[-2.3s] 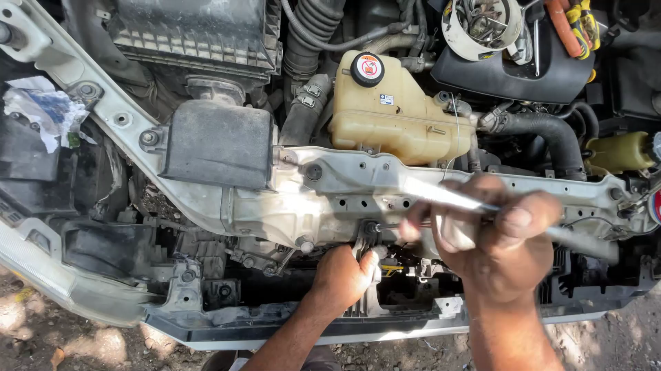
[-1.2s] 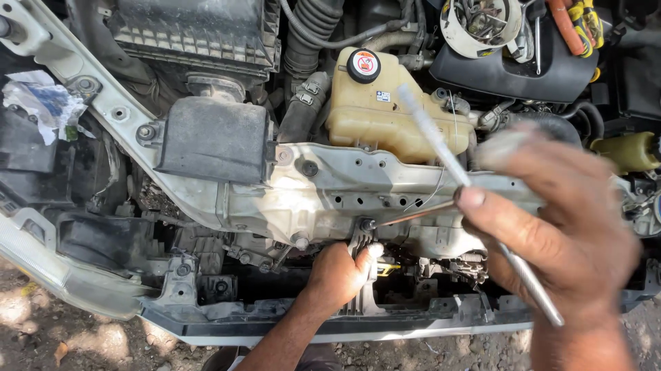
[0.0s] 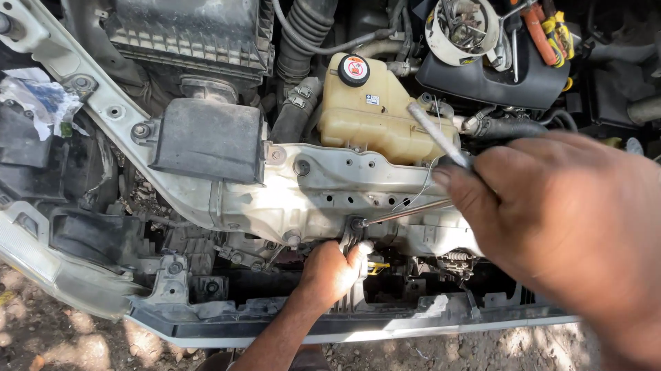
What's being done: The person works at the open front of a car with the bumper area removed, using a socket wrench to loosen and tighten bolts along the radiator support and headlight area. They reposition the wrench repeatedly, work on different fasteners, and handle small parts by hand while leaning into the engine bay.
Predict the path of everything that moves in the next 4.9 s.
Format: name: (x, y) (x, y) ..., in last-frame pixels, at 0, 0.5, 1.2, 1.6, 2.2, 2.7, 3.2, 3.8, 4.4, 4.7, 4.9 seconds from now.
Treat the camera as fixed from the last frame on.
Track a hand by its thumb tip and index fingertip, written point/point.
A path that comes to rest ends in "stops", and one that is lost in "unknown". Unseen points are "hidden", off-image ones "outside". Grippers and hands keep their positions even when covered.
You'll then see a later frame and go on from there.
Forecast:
metal T-handle socket wrench: (454, 170) (464, 239) (430, 218) (477, 219) (466, 228) (424, 180) (473, 226) (454, 205) (420, 238) (432, 215) (431, 249)
right hand: (500, 155)/(499, 175) (502, 259)/(489, 237) (440, 231)/(485, 232) (470, 200)/(428, 242) (449, 230)/(470, 220) (403, 187)/(445, 181) (436, 204)/(392, 245) (471, 231)/(466, 197) (386, 238)/(437, 199) (425, 192)/(454, 204) (414, 211)/(424, 222)

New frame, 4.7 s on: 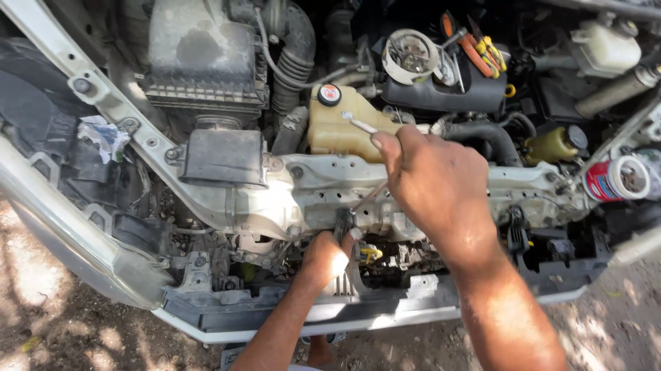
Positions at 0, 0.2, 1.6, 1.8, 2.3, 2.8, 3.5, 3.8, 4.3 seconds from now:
metal T-handle socket wrench: (380, 165) (387, 193) (423, 185) (427, 196) (400, 163) (397, 150) (408, 205) (378, 207) (380, 212)
left hand: (357, 235)/(341, 256) (356, 236)/(340, 253) (421, 130)/(419, 175) (429, 128)/(416, 173) (373, 160)/(389, 177) (369, 146)/(377, 169) (377, 166)/(373, 184) (346, 178)/(354, 181) (352, 211)/(345, 210)
right hand: (368, 145)/(398, 158) (363, 160)/(382, 178) (430, 239)/(446, 203) (421, 275)/(421, 223) (354, 138)/(348, 132) (450, 174)/(461, 191) (418, 195)/(352, 189) (363, 203)/(388, 167) (371, 162)/(393, 166)

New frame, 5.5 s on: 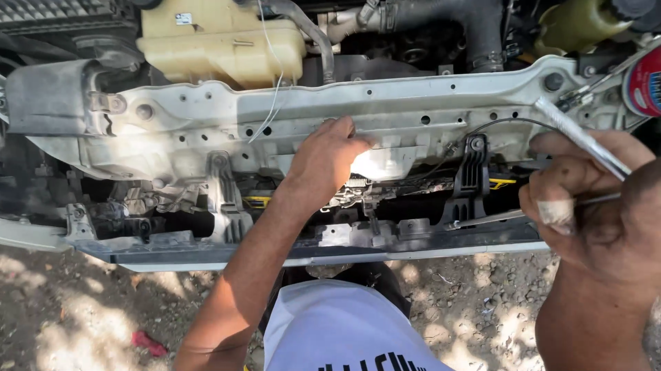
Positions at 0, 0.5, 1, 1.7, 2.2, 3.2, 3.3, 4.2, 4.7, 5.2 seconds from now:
metal T-handle socket wrench: (578, 201) (516, 254) (489, 278) (436, 235) (499, 272) (438, 275) (437, 283) (423, 274) (413, 268) (398, 267)
small metal bolt: hidden (346, 169) (323, 206) (325, 212) (344, 239) (385, 296) (385, 301) hidden hidden hidden
left hand: (352, 156)/(371, 142) (340, 182)/(341, 168) (313, 202)/(321, 192) (318, 220)/(328, 201) (318, 243)/(326, 229) (376, 295)/(380, 295) (378, 297)/(384, 297) (314, 245)/(311, 240) (308, 263)/(320, 262) (317, 260)/(334, 258)

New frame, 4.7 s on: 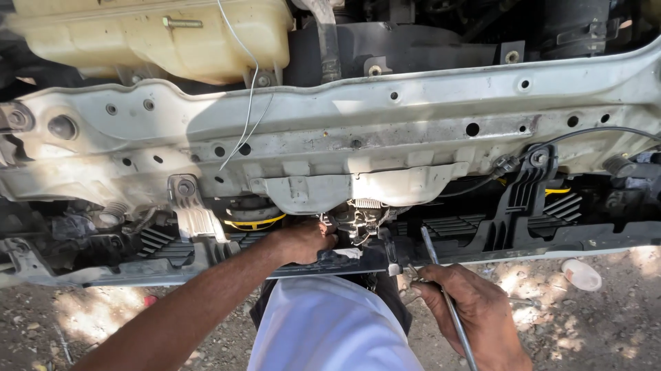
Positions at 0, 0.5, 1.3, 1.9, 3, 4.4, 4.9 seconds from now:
metal T-handle socket wrench: (442, 289) (422, 282) (426, 296) (497, 328) (532, 288) (451, 277) (457, 275)
small metal bolt: hidden hidden (383, 283) (377, 267) (354, 250) hidden hidden
left hand: (318, 247)/(330, 244) (327, 244)/(346, 241) (368, 288)/(380, 258) (364, 261)/(375, 255) (354, 250)/(357, 243) (364, 263)/(357, 245) (369, 265)/(360, 239)
right hand: (417, 290)/(426, 273) (396, 272)/(403, 257) (394, 294)/(398, 277) outside (481, 287)/(460, 272) (369, 254)/(383, 244) (385, 248)/(389, 243)

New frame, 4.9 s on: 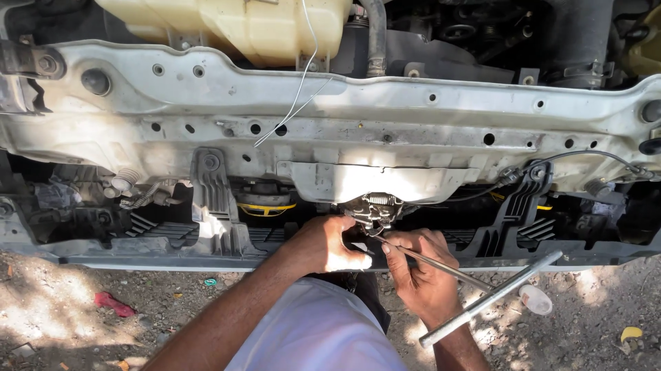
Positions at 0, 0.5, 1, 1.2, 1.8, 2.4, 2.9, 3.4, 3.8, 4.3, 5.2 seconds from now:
metal T-handle socket wrench: (454, 273) (421, 292) (422, 291) (423, 291) (435, 288) (418, 287) (412, 282) (408, 267) (418, 275) (409, 264) (402, 276)
left hand: (365, 264)/(354, 239) (364, 268)/(348, 241) (361, 264)/(357, 243) (362, 266)/(358, 240) (333, 238)/(324, 239) (331, 242)/(327, 243) (316, 246)/(327, 247) (325, 239)/(330, 239) (325, 239)/(328, 239) (327, 239)/(329, 240) (330, 241)/(330, 243)
right hand: (386, 245)/(390, 241) (370, 250)/(376, 246) (371, 252)/(376, 247) (371, 249)/(376, 246) (375, 250)/(379, 249) (369, 247)/(374, 249) (367, 250)/(375, 242) (366, 243)/(380, 240) (377, 250)/(382, 245) (369, 243)/(376, 238) (369, 257)/(375, 246)

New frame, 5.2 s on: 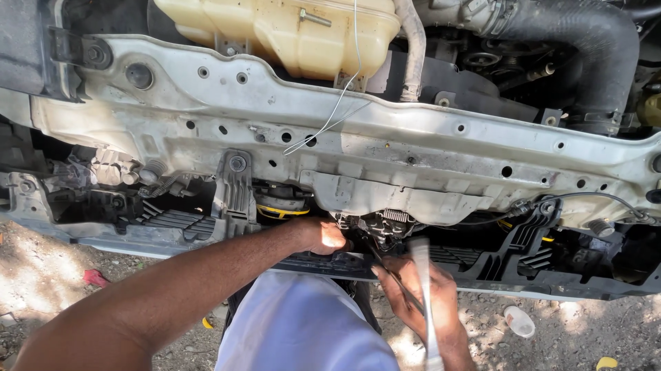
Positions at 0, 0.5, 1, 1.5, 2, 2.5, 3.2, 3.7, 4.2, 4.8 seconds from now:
metal T-handle socket wrench: (411, 294) (421, 294) (426, 292) (423, 283) (415, 282) (425, 301) (422, 309) (414, 271) (422, 293) (409, 290)
left hand: (333, 247)/(333, 249) (336, 247)/(336, 247) (330, 246)/(331, 247) (335, 248)/(334, 250) (345, 248)/(350, 246) (352, 243)/(348, 241) (356, 233)/(354, 232) (339, 234)/(345, 236) (340, 244)/(344, 246) (341, 246)/(348, 247)
right hand: (380, 271)/(387, 262) (389, 270)/(396, 266) (392, 272)/(398, 264) (388, 267)/(400, 257) (380, 264)/(391, 259) (427, 328)/(409, 271) (459, 325)/(444, 279) (419, 289)/(439, 287) (432, 322)/(421, 318) (438, 318)/(428, 285)

